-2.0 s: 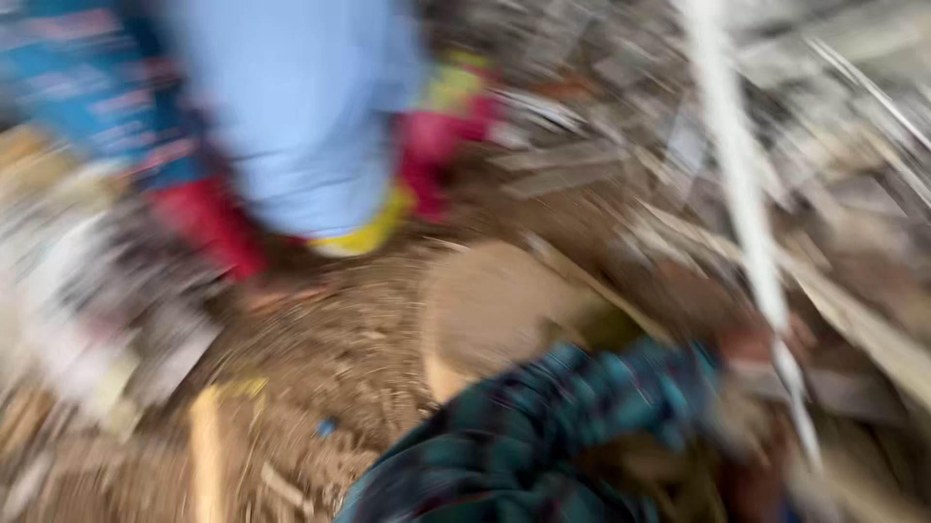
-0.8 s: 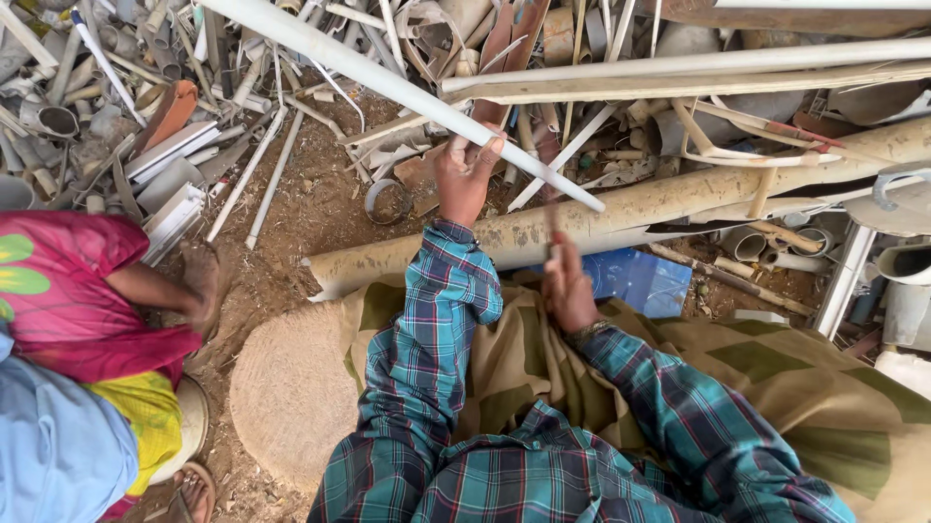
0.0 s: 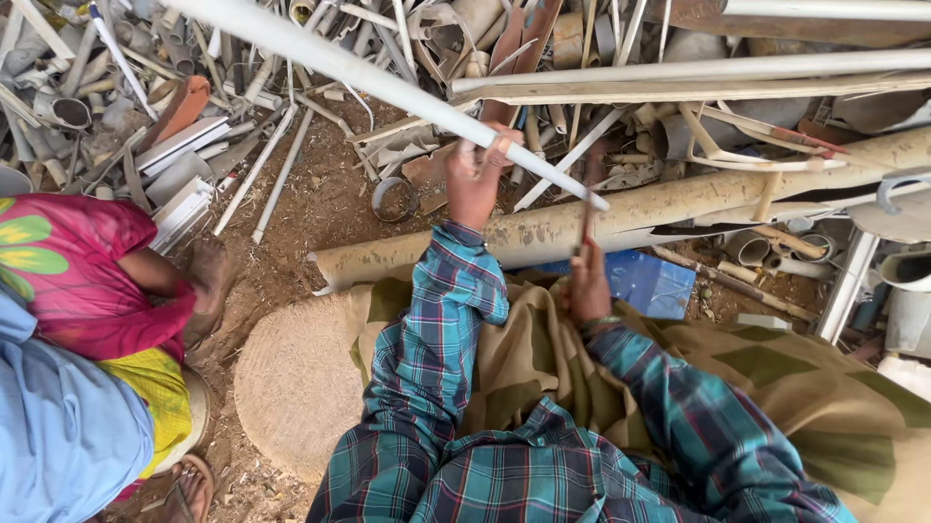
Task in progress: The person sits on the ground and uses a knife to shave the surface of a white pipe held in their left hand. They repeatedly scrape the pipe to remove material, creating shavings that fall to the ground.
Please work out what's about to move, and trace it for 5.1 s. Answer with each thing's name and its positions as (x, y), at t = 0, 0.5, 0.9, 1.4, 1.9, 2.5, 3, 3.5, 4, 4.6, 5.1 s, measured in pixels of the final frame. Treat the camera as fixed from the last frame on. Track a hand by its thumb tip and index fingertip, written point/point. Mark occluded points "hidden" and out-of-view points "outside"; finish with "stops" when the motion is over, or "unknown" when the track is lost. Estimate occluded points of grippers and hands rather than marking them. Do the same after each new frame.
long white pipe: (400, 96) (395, 91) (397, 92) (438, 106) (439, 108) (449, 112) (448, 112) (422, 103) (432, 97) (461, 113) (465, 116)
reddish knife: (589, 203) (604, 218) (600, 219) (549, 183) (603, 228) (564, 187) (597, 203) (605, 224) (571, 182) (617, 235) (590, 203)
left hand: (507, 140)/(507, 129) (492, 135)/(490, 126) (497, 138)/(493, 127) (507, 141)/(506, 132) (512, 145)/(511, 135) (515, 147)/(513, 138) (510, 144)/(508, 137) (497, 134)/(496, 128) (505, 138)/(514, 143) (512, 139)/(516, 140) (532, 147)/(527, 142)
right hand: (579, 259)/(586, 240) (578, 253)/(583, 241) (576, 257)/(582, 243) (568, 263)/(577, 235) (581, 258)/(590, 244) (566, 259)/(575, 239) (575, 261)/(585, 245) (570, 261)/(583, 247) (566, 258)/(573, 238) (580, 273)/(584, 265) (571, 270)/(582, 254)

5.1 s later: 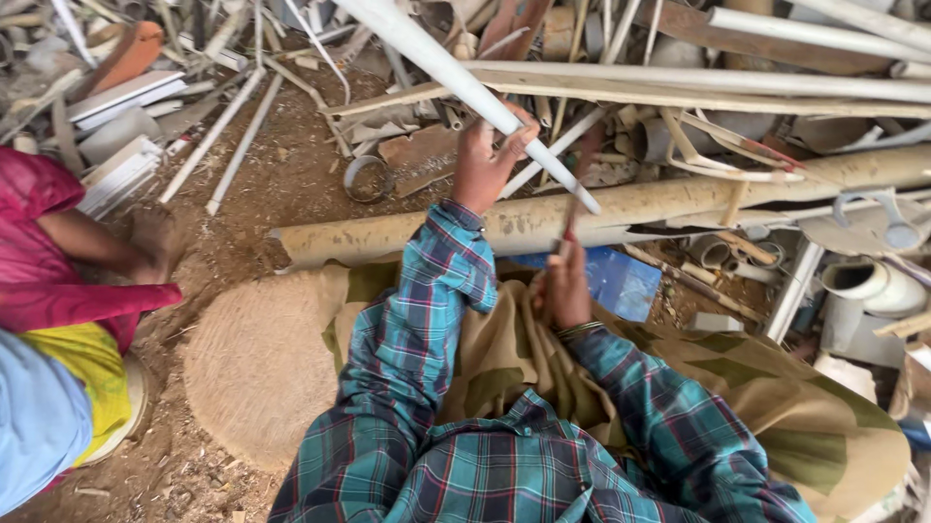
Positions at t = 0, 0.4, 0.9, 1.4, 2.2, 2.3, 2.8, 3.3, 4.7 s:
long white pipe: (465, 87) (469, 88) (472, 92) (470, 95) (490, 92) (489, 95) stops
reddish knife: (577, 189) (557, 173) (566, 207) (597, 217) (594, 213) (571, 180) (576, 183) (593, 221) (548, 194)
left hand: (534, 127)/(529, 121) (527, 118)/(520, 114) (516, 115)/(516, 108) (514, 113)/(517, 111) (528, 121)/(535, 121) (537, 128)/(536, 122) (533, 127)/(527, 121) (526, 122)/(523, 117) (513, 119)/(514, 111)
right hand: (556, 256)/(567, 239) (551, 250)/(564, 228) (550, 250)/(565, 229) (559, 248)/(564, 244) (558, 249)/(571, 234) (549, 250)/(562, 226) (551, 252)/(563, 233) (557, 249)/(565, 239) (533, 249)/(546, 221)

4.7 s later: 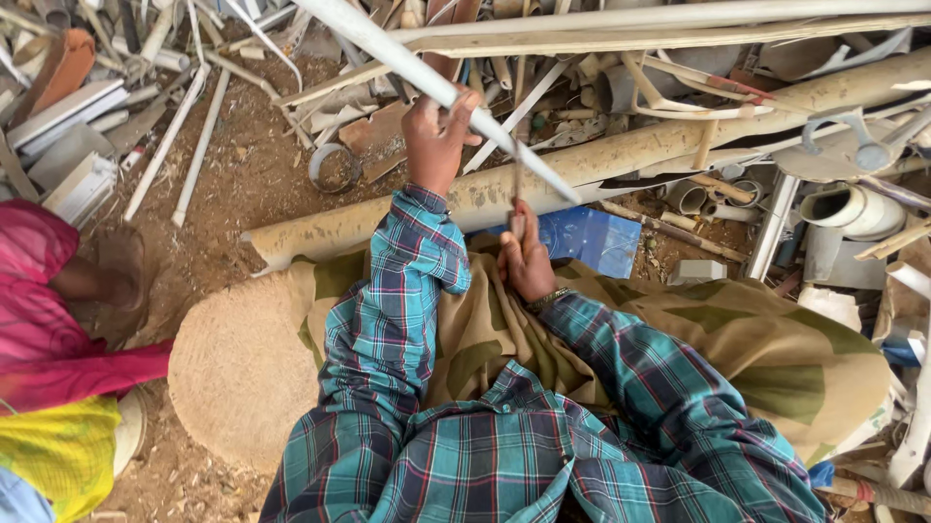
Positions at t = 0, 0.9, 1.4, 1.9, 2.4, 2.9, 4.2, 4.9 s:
long white pipe: (436, 87) (328, 56) (323, 56) (356, 56) (368, 65) (376, 72) (398, 73) (317, 170)
reddish knife: (518, 174) (547, 193) (527, 200) (499, 204) (554, 192) (528, 184) (507, 167) (543, 148)
left hand: (466, 103)/(467, 93) (438, 97)/(443, 84) (445, 92)/(424, 85) (440, 88)/(428, 80) (452, 93)/(440, 86) (456, 97)/(447, 88) (467, 104)/(467, 100) (519, 122)/(522, 122)
right hand: (510, 232)/(520, 202) (523, 230)/(532, 212) (517, 226)/(528, 200) (515, 223)/(526, 195) (522, 234)/(529, 223) (512, 229)/(520, 210) (501, 237)/(510, 200) (526, 219)/(535, 195)

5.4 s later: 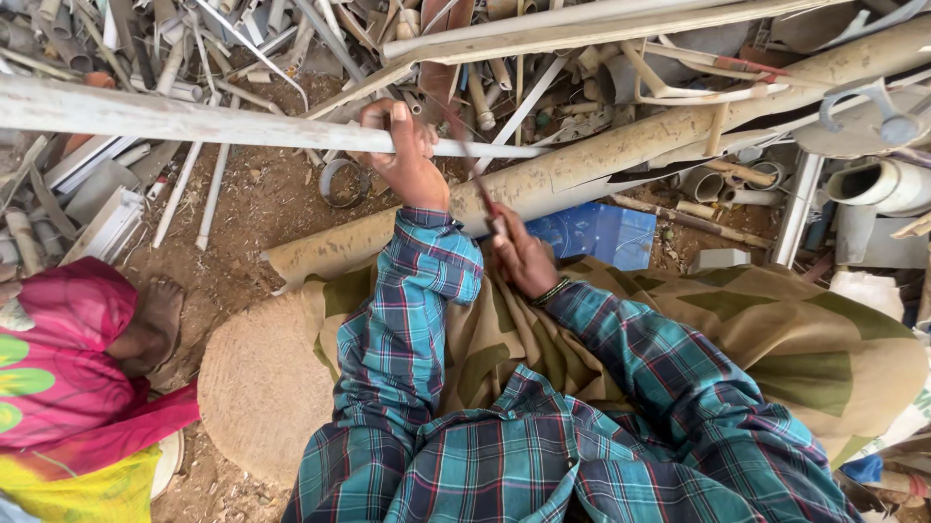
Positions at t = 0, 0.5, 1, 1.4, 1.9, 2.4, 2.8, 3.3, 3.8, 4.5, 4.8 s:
long white pipe: (276, 131) (275, 140) (280, 153) (283, 132) (276, 92) (283, 86) (317, 81) (329, 84) (305, 79) (211, 58) (213, 70)
reddish knife: (468, 163) (538, 165) (492, 142) (483, 141) (531, 162) (527, 158) (528, 154) (483, 154) (520, 153) (506, 138) (526, 121)
left hand: (401, 111)/(398, 112) (439, 114)/(441, 115) (459, 115)/(462, 116) (455, 108)/(457, 104) (441, 100)/(414, 73) (426, 104)/(418, 90) (447, 109)/(431, 81) (442, 106)/(420, 70) (432, 101)/(406, 68) (454, 88)/(436, 66) (457, 85)/(444, 63)
right hand: (506, 233)/(507, 203) (533, 217)/(532, 211) (519, 224)/(518, 206) (511, 222)/(510, 205) (517, 216)/(520, 215) (519, 218)/(522, 210) (519, 216)/(525, 207) (507, 226)/(514, 201) (514, 219)/(516, 209) (516, 201)/(518, 177) (526, 196)/(527, 179)

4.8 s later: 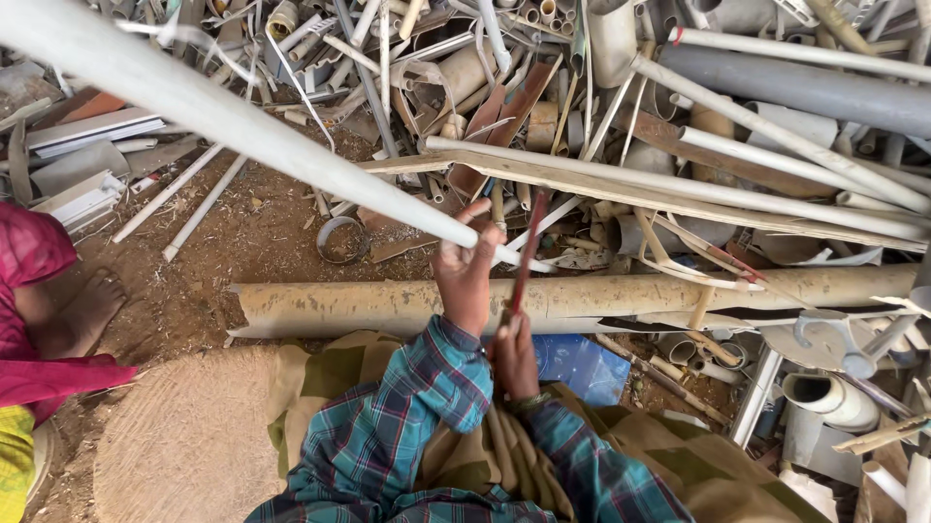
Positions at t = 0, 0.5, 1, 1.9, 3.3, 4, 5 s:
long white pipe: (276, 145) (286, 161) (286, 160) (283, 182) (275, 151) (268, 198) (268, 177)
reddish knife: (527, 254) (518, 258) (533, 275) (526, 254) (537, 286) (530, 257) (526, 249)
left hand: (495, 231)/(486, 205) (491, 230)/(488, 205) (477, 223)/(467, 197) (490, 228)/(483, 219) (489, 234)/(483, 213) (499, 235)/(496, 229) (490, 233)/(485, 210)
right hand: (509, 321)/(512, 303) (507, 314)/(514, 295) (507, 331)/(509, 325) (506, 320)/(509, 309) (512, 331)/(517, 320) (507, 325)/(512, 307) (504, 320)/(507, 301)

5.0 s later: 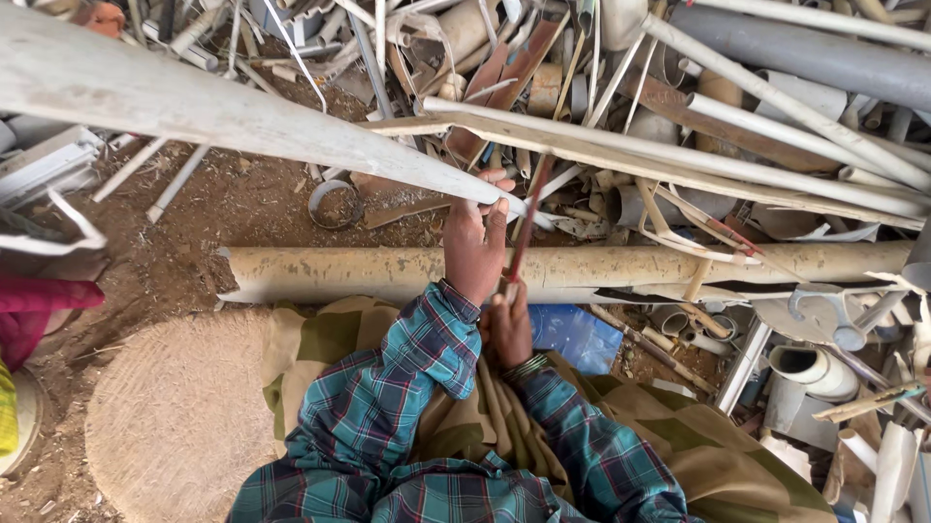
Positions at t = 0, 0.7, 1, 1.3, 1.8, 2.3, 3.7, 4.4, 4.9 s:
long white pipe: (276, 128) (280, 138) (282, 125) (281, 142) (345, 111) (364, 109) (424, 116) (418, 121) (456, 110)
reddish knife: (528, 221) (533, 249) (533, 262) (533, 237) (540, 211) (533, 178) (538, 217) (537, 236) (542, 211)
right hand: (503, 291)/(506, 272) (504, 298)/(507, 290) (505, 303)/(507, 297) (510, 294)/(516, 284) (520, 266)/(523, 257) (527, 257)/(528, 236) (516, 269)/(518, 260) (514, 278)/(515, 272) (517, 270)/(524, 257)

